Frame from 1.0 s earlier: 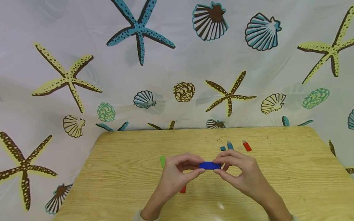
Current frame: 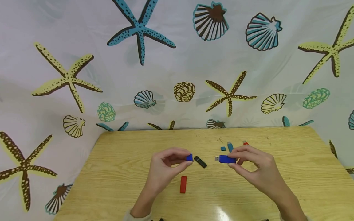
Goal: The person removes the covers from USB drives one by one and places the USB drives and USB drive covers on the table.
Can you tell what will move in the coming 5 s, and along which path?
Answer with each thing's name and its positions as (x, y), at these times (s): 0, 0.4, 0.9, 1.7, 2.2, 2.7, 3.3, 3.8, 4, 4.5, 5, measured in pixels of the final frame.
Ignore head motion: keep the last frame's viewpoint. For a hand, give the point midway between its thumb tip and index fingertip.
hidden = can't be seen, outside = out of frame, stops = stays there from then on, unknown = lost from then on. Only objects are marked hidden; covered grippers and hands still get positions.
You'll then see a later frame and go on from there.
dark blue USB drive: (226, 159) (227, 153) (224, 153) (218, 147) stops
dark blue USB cap: (189, 158) (192, 159) (191, 158) (188, 156) (187, 155) (186, 156) (191, 155) (195, 149) (198, 147) (200, 145) (206, 148)
left hand: (180, 155) (182, 155) (182, 154) (181, 152) (180, 152) (180, 152) (183, 151) (186, 145) (189, 143) (191, 142) (196, 144)
right hand: (215, 157) (215, 151) (213, 150) (205, 145) (203, 146) (204, 148) (207, 153) (201, 158) (197, 159) stops

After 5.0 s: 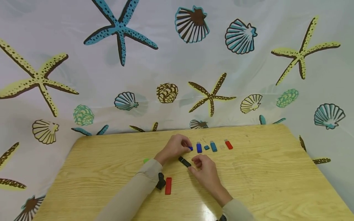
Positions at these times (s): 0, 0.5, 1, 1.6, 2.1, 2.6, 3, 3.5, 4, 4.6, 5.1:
black USB drive: (186, 163) (187, 163) (187, 163) (191, 162) (198, 158) (200, 157) (200, 161) (200, 165) (198, 162) (198, 164) (199, 165)
black USB cap: (181, 159) (181, 159) (181, 159) (183, 159) (190, 156) (192, 155) (190, 159) (190, 164) (189, 161) (189, 164) (189, 164)
left hand: (181, 144) (179, 142) (173, 143) (168, 150) (171, 150) (176, 149) (179, 154) (180, 159) stops
right hand: (180, 158) (178, 158) (177, 159) (179, 158) (186, 155) (189, 154) (188, 158) (188, 162) stops

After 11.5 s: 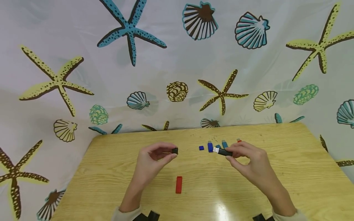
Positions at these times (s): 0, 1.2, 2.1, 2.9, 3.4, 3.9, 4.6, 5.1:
black USB drive: (223, 152) (197, 146) (194, 148) stops
black USB cap: (175, 151) (165, 147) (157, 145) (173, 148) (183, 150) (187, 151) stops
left hand: (167, 147) (157, 145) (150, 142) (166, 144) (175, 145) (179, 147) (176, 145) (164, 149)
right hand: (212, 150) (187, 145) (183, 147) (185, 148) (187, 154) (190, 161) (177, 171) (171, 171)

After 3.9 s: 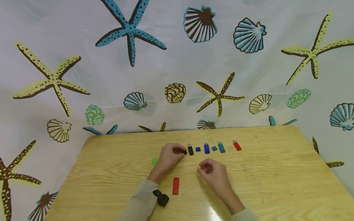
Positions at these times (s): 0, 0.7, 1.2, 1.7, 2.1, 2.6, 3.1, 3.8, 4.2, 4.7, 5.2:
red USB drive: (176, 183) (176, 183) (176, 183) (177, 186) (179, 187) (192, 174) (203, 167) (209, 159) (209, 159) (209, 161) (210, 162)
red USB cap: (175, 192) (175, 192) (175, 192) (172, 193) (172, 187) (184, 174) (194, 166) (199, 157) (200, 158) stops
left hand: (176, 148) (173, 146) (161, 151) (157, 158) (159, 160) (170, 159) (183, 160) (190, 154) stops
right hand: (187, 162) (174, 172) (169, 173) (168, 177) (171, 180) (182, 170) (192, 163) (197, 157) stops

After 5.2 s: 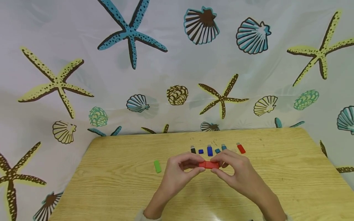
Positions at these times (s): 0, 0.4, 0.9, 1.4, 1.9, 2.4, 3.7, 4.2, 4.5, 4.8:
red USB drive: (212, 165) (213, 166) (213, 166) (213, 167) (229, 159) (228, 160) (191, 154) (182, 153) stops
red USB cap: (202, 164) (203, 165) (202, 166) (202, 166) (184, 156) (178, 152) (166, 147) stops
left hand: (193, 159) (193, 160) (193, 161) (193, 161) (177, 152) (171, 148) (159, 144) stops
right hand: (198, 161) (200, 163) (200, 163) (200, 163) (216, 156) (216, 156) (181, 152) (172, 150) stops

